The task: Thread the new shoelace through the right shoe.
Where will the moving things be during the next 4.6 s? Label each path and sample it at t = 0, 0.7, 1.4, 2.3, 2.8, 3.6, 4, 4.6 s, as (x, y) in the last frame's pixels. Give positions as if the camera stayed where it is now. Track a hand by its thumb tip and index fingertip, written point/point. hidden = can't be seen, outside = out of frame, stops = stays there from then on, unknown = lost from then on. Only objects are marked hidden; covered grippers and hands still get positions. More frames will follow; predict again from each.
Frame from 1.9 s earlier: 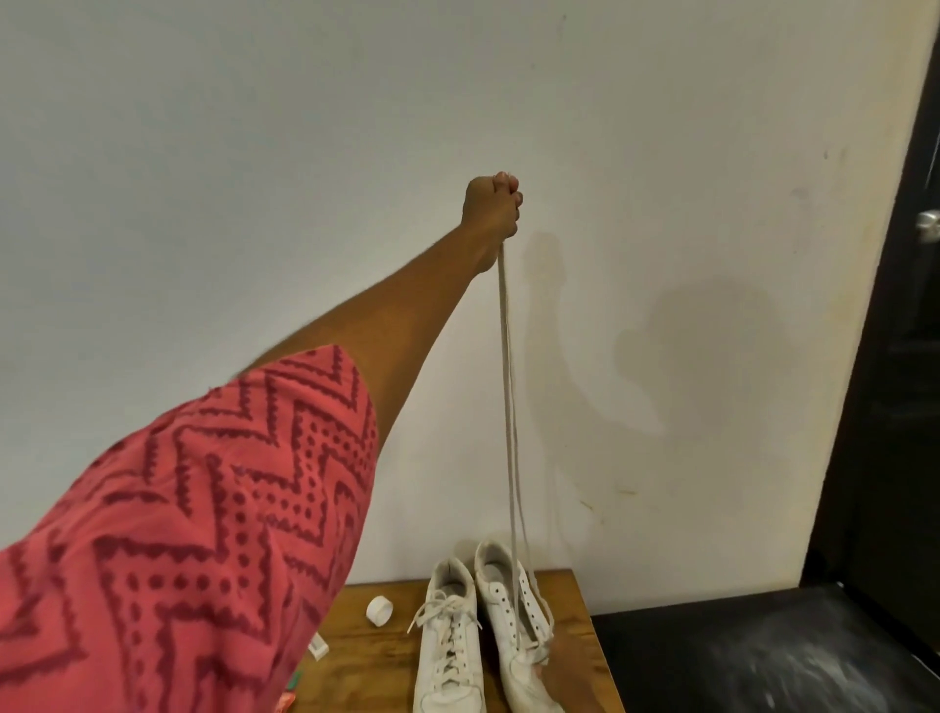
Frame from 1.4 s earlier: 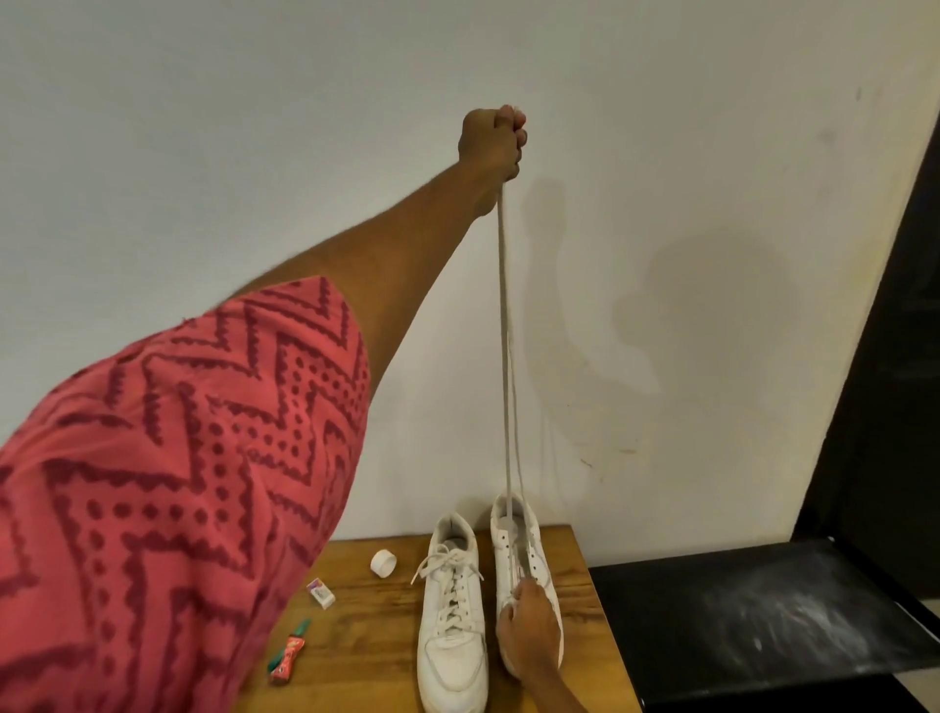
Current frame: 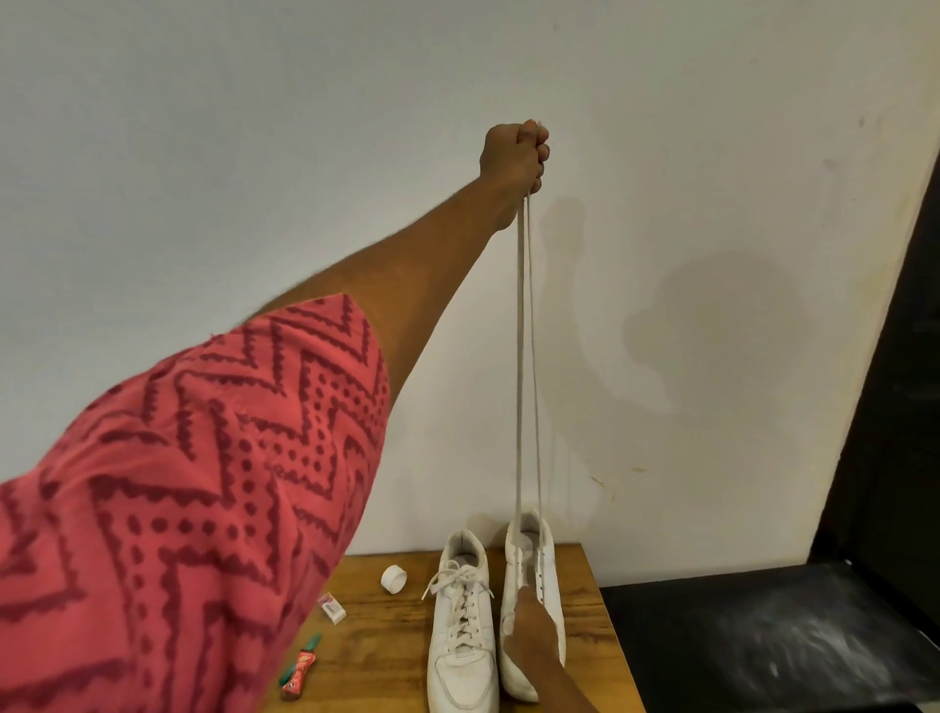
loose white shoelace: (524, 382) (545, 415) (538, 411) (546, 397) (547, 404) (538, 403) (545, 419) (590, 655)
white sneaker with open eyelets: (530, 591) (535, 615) stops
left hand: (524, 130)/(547, 147) (550, 155)/(578, 166) (542, 142)/(539, 143) (536, 128)/(529, 119) (546, 118)/(536, 110) (546, 117)/(532, 109) (522, 205)/(517, 192) (518, 609)/(509, 602)
right hand: (505, 614)/(517, 586) (567, 323)/(545, 343) (548, 172)/(543, 167) (561, 140)/(573, 126) (560, 133)/(585, 117) (552, 136)/(568, 118) (553, 205)/(542, 218) (543, 508)/(539, 521)

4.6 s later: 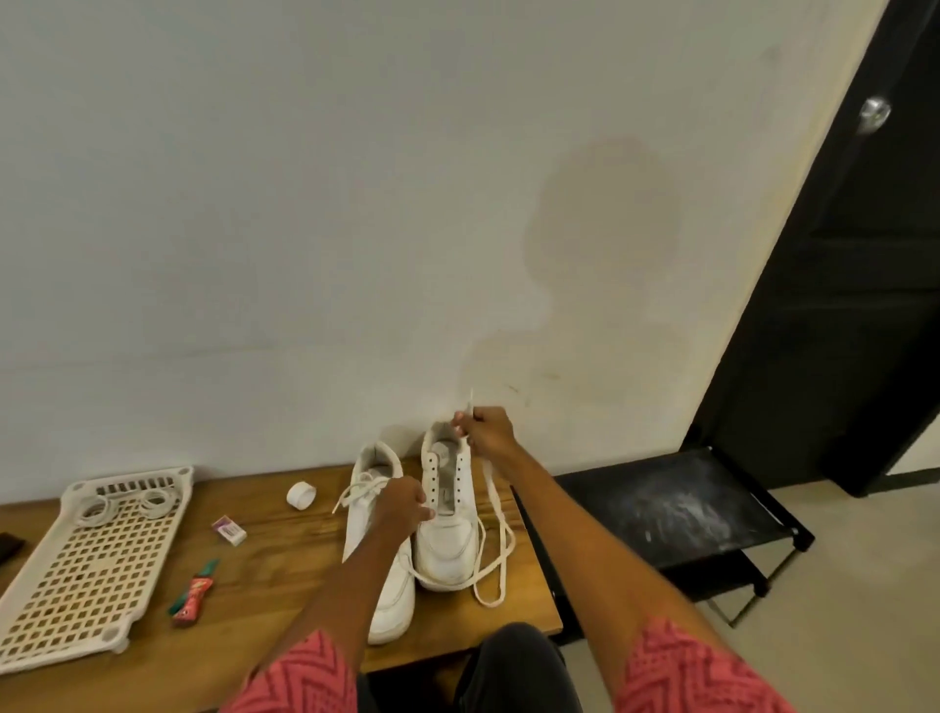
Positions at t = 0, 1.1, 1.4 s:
loose white shoelace: (502, 547) (477, 576) (496, 549)
left hand: (433, 513)/(424, 507) (422, 488)/(420, 511) (417, 458)/(418, 461)
right hand: (460, 417)/(456, 429) (437, 477)/(447, 492) (449, 390)/(436, 402)

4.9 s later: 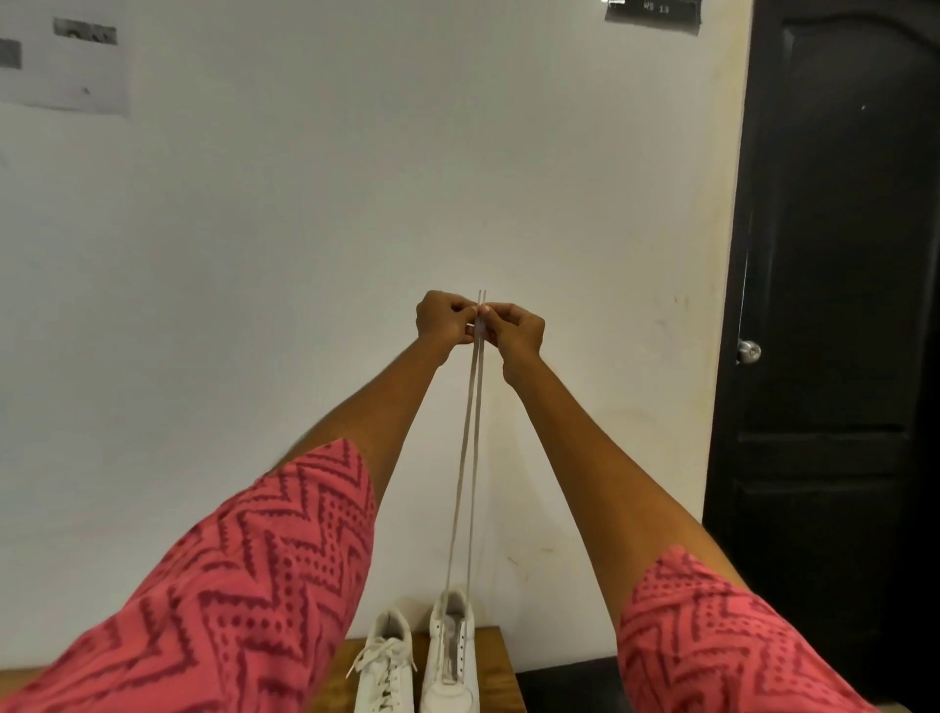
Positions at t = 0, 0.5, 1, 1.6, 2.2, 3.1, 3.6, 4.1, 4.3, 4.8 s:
loose white shoelace: (467, 478) (448, 548) outside outside outside (417, 691) outside outside outside (424, 702)
white sneaker with open eyelets: (451, 659) (451, 659) (451, 659) (459, 558) (450, 582) (441, 614) (456, 612) (467, 633) (465, 640) (457, 642)
left hand: (473, 315)/(474, 312) (445, 432)/(447, 433) (405, 673)/(402, 672) (442, 671)/(436, 669) (430, 670)/(432, 671) (225, 595)/(212, 599) (432, 653)/(435, 646) (405, 624)/(403, 617) (353, 608)/(347, 601) (375, 634)/(372, 641)
right hand: (483, 314)/(483, 312) (453, 431)/(451, 431) (463, 617)/(459, 617) (449, 678)/(448, 675) (443, 677)/(442, 673) (460, 667)/(453, 659) (457, 667)/(451, 661) (468, 678)/(459, 664) (467, 680)/(459, 664) (457, 678)/(456, 665)

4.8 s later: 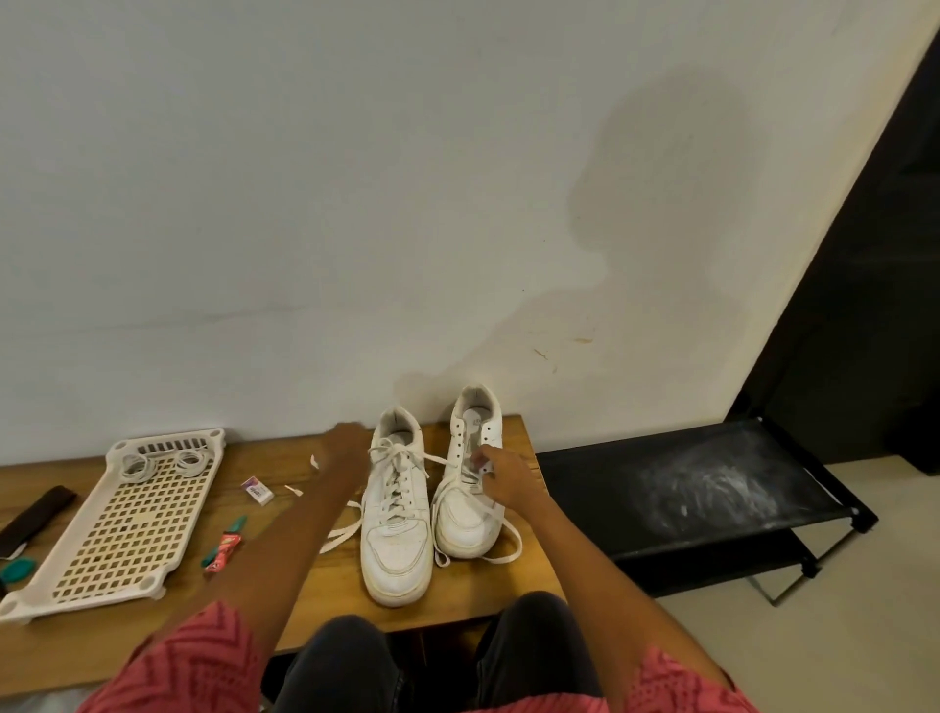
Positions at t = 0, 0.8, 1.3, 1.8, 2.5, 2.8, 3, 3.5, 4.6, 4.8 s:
loose white shoelace: (439, 500) (439, 533) (444, 547) (448, 539) (479, 436) (531, 464) (576, 527) (473, 483) (459, 555) (445, 524)
white sneaker with tied laces: (395, 507) (395, 507) (398, 508) (379, 491) stops
right hand: (475, 476)/(474, 463) (484, 485)/(479, 470) (486, 489)/(482, 477) (489, 469)/(490, 469) (501, 369)/(499, 368) (523, 335)/(519, 333) (521, 418)/(529, 434) (482, 493)/(498, 483) (481, 480)/(485, 481) (503, 470)/(509, 469)

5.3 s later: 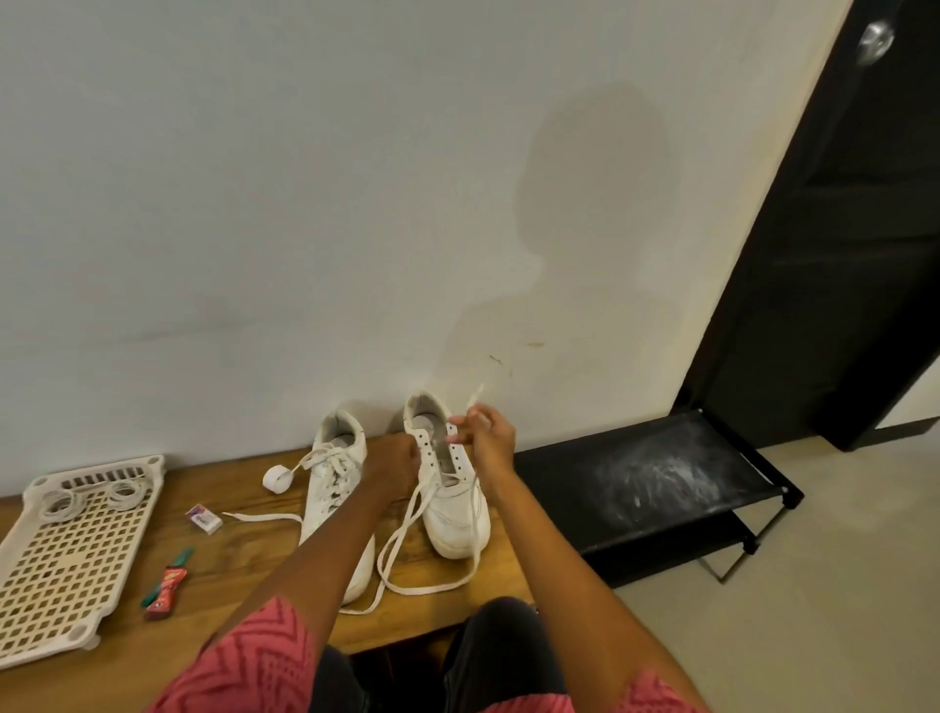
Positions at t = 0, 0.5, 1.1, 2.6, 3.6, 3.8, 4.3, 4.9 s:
loose white shoelace: (401, 544) (439, 584) (414, 578) (430, 587) (431, 590) (477, 573) (511, 442) (447, 489)
left hand: (417, 450)/(413, 462) (451, 441)/(439, 437) (450, 453)/(451, 467) (441, 466)/(443, 461) (448, 461)/(444, 459) (449, 461)/(443, 462) (449, 462)/(444, 466) (409, 483)/(405, 491)
right hand: (474, 412)/(467, 410) (470, 469)/(475, 459) (453, 472)/(453, 475) (455, 471)/(454, 474) (466, 462)/(463, 469) (519, 449)/(513, 453) (587, 366)/(585, 365) (463, 475)/(472, 473)

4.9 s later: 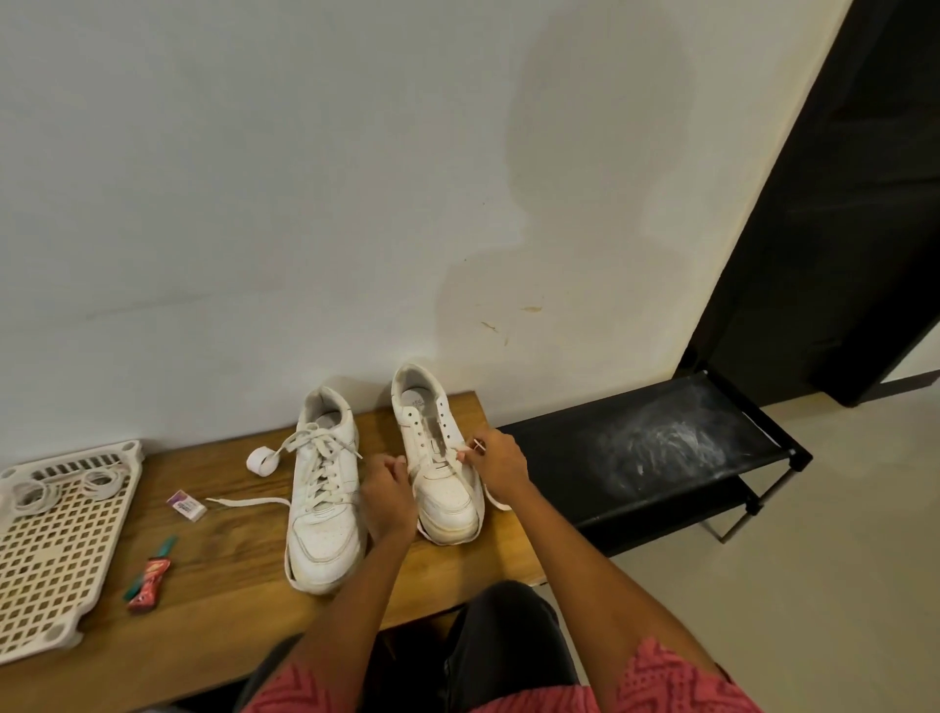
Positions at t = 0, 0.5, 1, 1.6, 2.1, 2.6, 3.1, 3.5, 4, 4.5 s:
loose white shoelace: (441, 468) (416, 472) (412, 506) (485, 430) (467, 459) (477, 438) (478, 441) (485, 452) (423, 459) (415, 463)
left hand: (400, 463)/(396, 472) (416, 507)/(395, 501) (429, 411)/(418, 411) (444, 430)/(435, 431) (444, 431)/(435, 431) (441, 431)/(433, 430) (426, 430)/(436, 435) (407, 428)/(426, 418) (414, 451)/(417, 437) (412, 449)/(412, 437)
right hand: (458, 452)/(468, 449) (463, 452)/(467, 454) (469, 435)/(469, 440) (545, 382)/(548, 379) (455, 445)/(463, 442) (501, 412)/(510, 416) (506, 426)/(521, 426) (471, 378)/(467, 374) (438, 434)/(433, 434) (427, 438)/(425, 444)

